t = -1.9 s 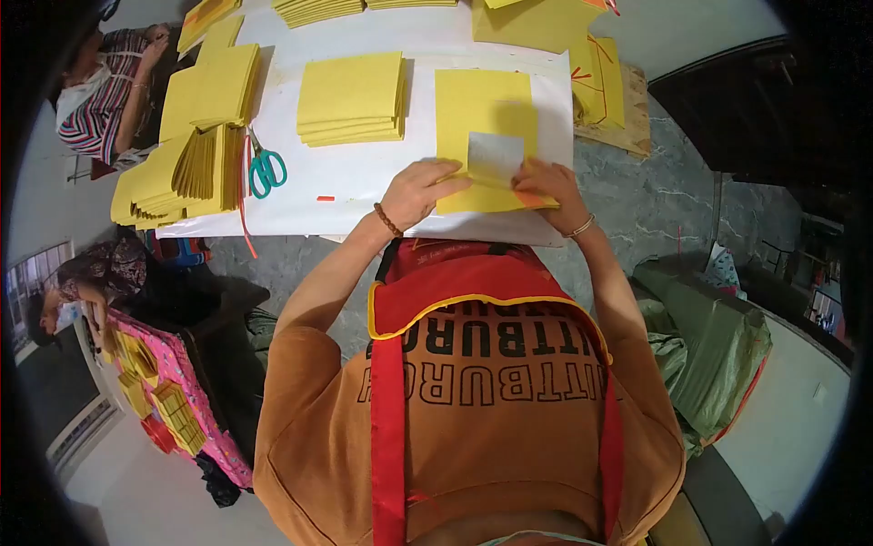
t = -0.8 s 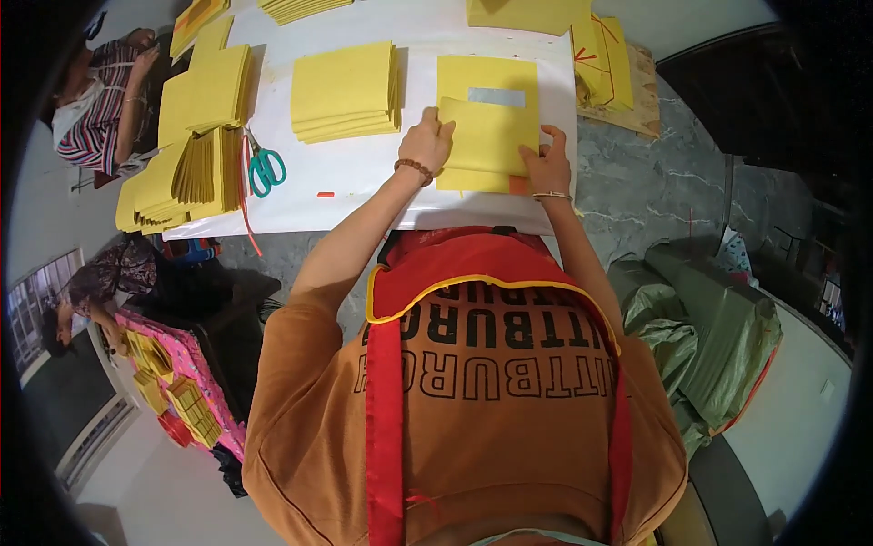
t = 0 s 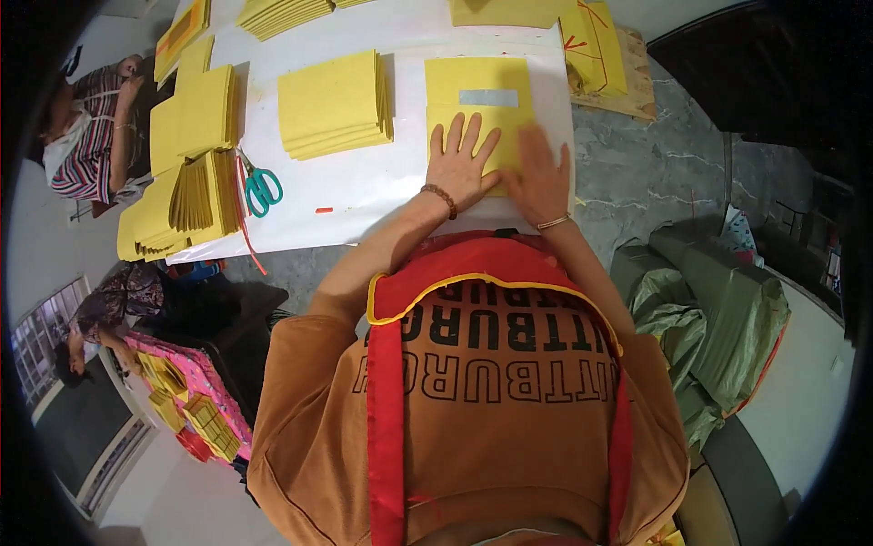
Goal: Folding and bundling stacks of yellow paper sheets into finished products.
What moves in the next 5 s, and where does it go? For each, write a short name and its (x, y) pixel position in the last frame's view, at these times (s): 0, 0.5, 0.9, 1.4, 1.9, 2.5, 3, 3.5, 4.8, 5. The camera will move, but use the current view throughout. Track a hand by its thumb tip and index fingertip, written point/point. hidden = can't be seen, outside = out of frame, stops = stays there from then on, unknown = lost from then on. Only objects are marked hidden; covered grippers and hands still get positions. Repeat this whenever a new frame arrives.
yellow paper sheets with silver foil square: (483, 141) (480, 141) (389, 82) (337, 101) (312, 94) stops
yellow paper sheets with silver foil square: (477, 78) (477, 78) (477, 78) (477, 78) (477, 78) (481, 115) stops
left hand: (501, 172)/(497, 131) (486, 164)/(491, 141) (373, 90)/(390, 60) (338, 135)/(340, 101) (399, 147)/(403, 103) (475, 164)/(471, 162) (469, 161)/(469, 159) (467, 157)/(465, 159) (476, 196)/(492, 171) (477, 192)/(492, 171)
right hand: (515, 158)/(538, 125) (531, 149)/(523, 129) (568, 132)/(561, 116) (544, 147)/(541, 132) (528, 154)/(527, 143) (529, 147)/(527, 141) (531, 146)/(526, 139) (526, 163)/(524, 144) unknown

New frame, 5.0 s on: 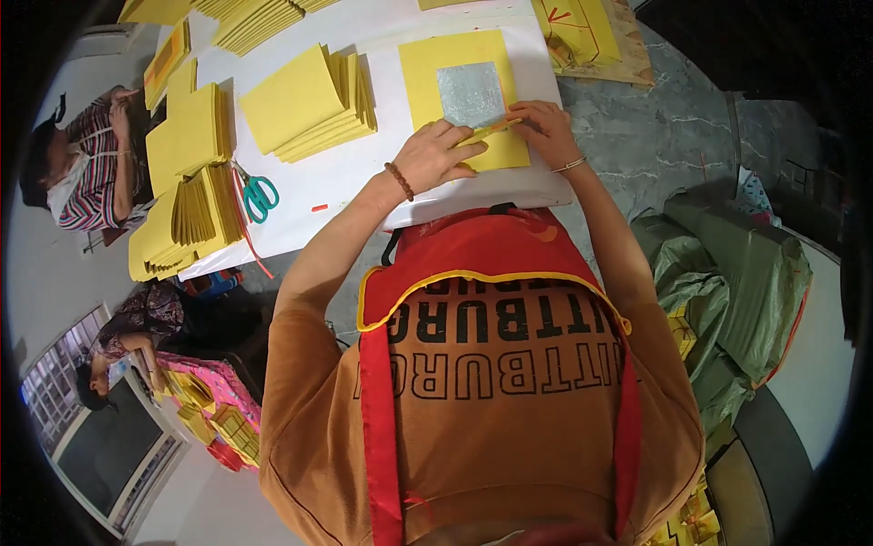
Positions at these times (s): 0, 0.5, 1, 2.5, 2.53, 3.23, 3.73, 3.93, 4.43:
yellow paper sheets with silver foil square: (461, 93) (464, 88) (473, 113) (470, 126) (471, 126) (471, 125) (472, 120) (412, 83) (314, 104)
left hand: (469, 172)/(481, 148) (460, 156)/(455, 120) (412, 143)/(433, 118) (432, 145)/(406, 109) (432, 142)/(410, 107) (489, 152)/(491, 116) (482, 149)/(491, 124) (416, 115)/(429, 84) (322, 142)/(327, 103)
right hand: (517, 128)/(510, 117) (516, 127)/(514, 110) (533, 133)/(527, 121) (509, 138)/(508, 119) (509, 138)/(508, 119) (495, 181)/(498, 139) (567, 105)/(553, 90) (573, 98)/(555, 90) (530, 113)/(525, 100)

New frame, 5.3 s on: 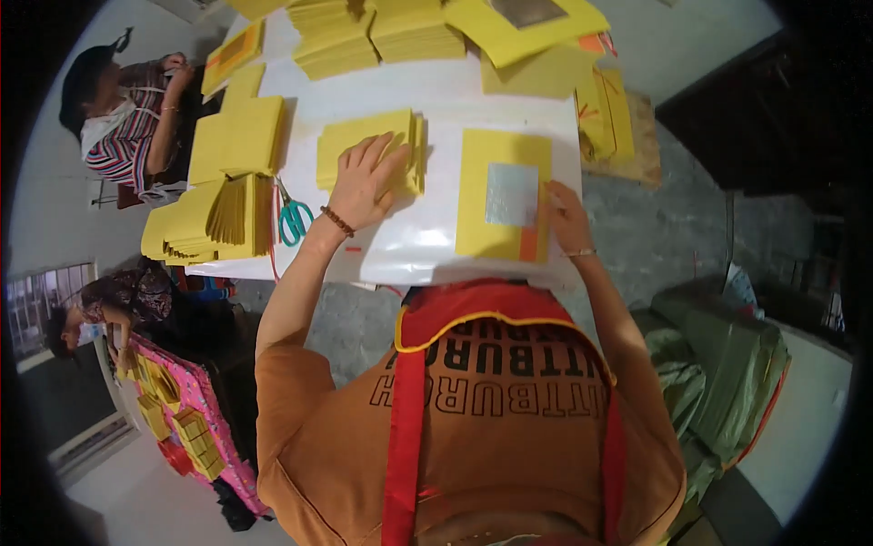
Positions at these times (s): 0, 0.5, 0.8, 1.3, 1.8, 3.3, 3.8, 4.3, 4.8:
yellow paper sheets with silver foil square: (503, 194) (503, 194) (499, 195) (498, 194) (499, 193) (510, 230) (518, 206) (508, 210) (506, 210)
left hand: (388, 190)/(406, 147) (478, 227)/(475, 190) (483, 255)/(491, 219) (477, 236)/(482, 222) (457, 216)/(449, 221) (468, 243)/(484, 235) (484, 211)/(478, 209) (474, 220)/(472, 214) (471, 213)/(463, 207)
right hand: (545, 204)/(545, 184) (546, 212)/(547, 196) (534, 206)/(537, 189) (549, 198)/(552, 188) (534, 208)/(548, 186) (547, 261)/(547, 238) (541, 230)/(558, 204) (533, 236)/(542, 211) (530, 229)/(540, 204)

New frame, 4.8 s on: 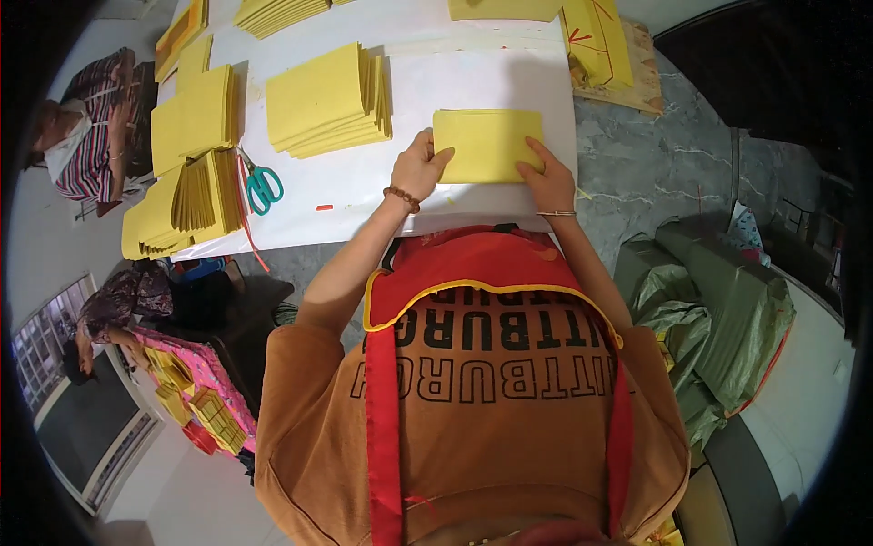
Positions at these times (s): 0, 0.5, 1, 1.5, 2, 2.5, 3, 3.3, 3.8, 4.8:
yellow paper sheets with silver foil square: (488, 146) (487, 144) (487, 146) (488, 141) (515, 127) (335, 93) hidden hidden hidden hidden
stack of folded yellow paper: (329, 108) (329, 108) (329, 108) (329, 108) (329, 108) (329, 108) (332, 102) (327, 106) (423, 119) (399, 106)
left hand: (448, 153)/(440, 147) (503, 179)/(508, 147) (502, 183)/(508, 147) (491, 180)/(502, 141) (488, 143)/(506, 120) (342, 128)/(343, 97) (311, 104)/(316, 104) (313, 116)/(315, 101) (408, 171)/(374, 100) (414, 144)/(339, 89)
right hand: (517, 165)/(527, 138) (517, 163)/(527, 138) (516, 172)/(531, 143) (496, 175)/(508, 142) (578, 139)/(566, 129) (381, 84)/(410, 71) (364, 100)/(384, 69) (377, 109)/(398, 73) (471, 167)/(460, 118) (489, 125)/(495, 70)

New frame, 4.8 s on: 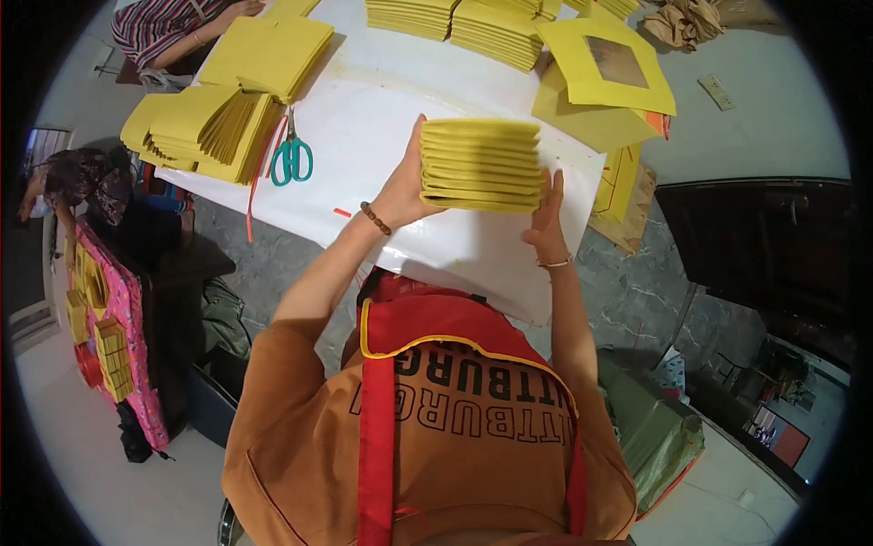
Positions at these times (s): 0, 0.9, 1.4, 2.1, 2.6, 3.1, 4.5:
stack of folded yellow paper: (480, 165) (484, 185) (487, 180) (489, 179) (487, 181) (477, 173) (514, 185)
left hand: (458, 199)/(435, 118) (463, 219)/(439, 130) (482, 194)/(492, 119) (496, 185)/(505, 136) (493, 178)/(510, 143) (470, 157)/(476, 87) (478, 182)/(489, 88)
right hand: (526, 215)/(547, 173) (475, 211)/(480, 180) (464, 220)/(490, 166) (468, 220)/(493, 156) (468, 224)/(495, 159) (467, 217)/(490, 168) (523, 222)/(538, 172)

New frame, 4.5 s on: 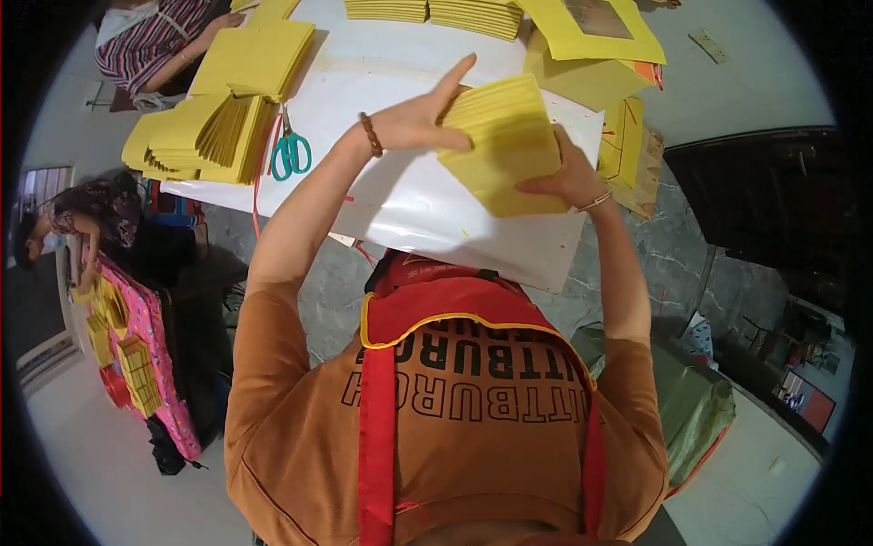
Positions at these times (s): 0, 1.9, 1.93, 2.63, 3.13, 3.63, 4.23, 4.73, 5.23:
stack of folded yellow paper: (502, 143) (465, 133) (462, 142) (446, 141) (418, 78) (380, 38) (381, 32) (369, 26) (369, 26)
left hand: (468, 148)/(466, 58) (373, 79)/(363, 53) (382, 89)/(365, 48) (423, 166)/(432, 115) (348, 92)/(378, 75) (348, 39)/(355, 37) (341, 26)/(338, 26) (362, 54)/(354, 36) (523, 31)/(559, 9)
right hand: (522, 184)/(530, 134) (518, 150)/(497, 141) (508, 155)/(494, 138) (438, 197)/(515, 129) (450, 84)/(447, 83) (396, 44)/(419, 54) (391, 41)/(422, 53) (462, 69)/(469, 74) (585, 108)/(572, 100)

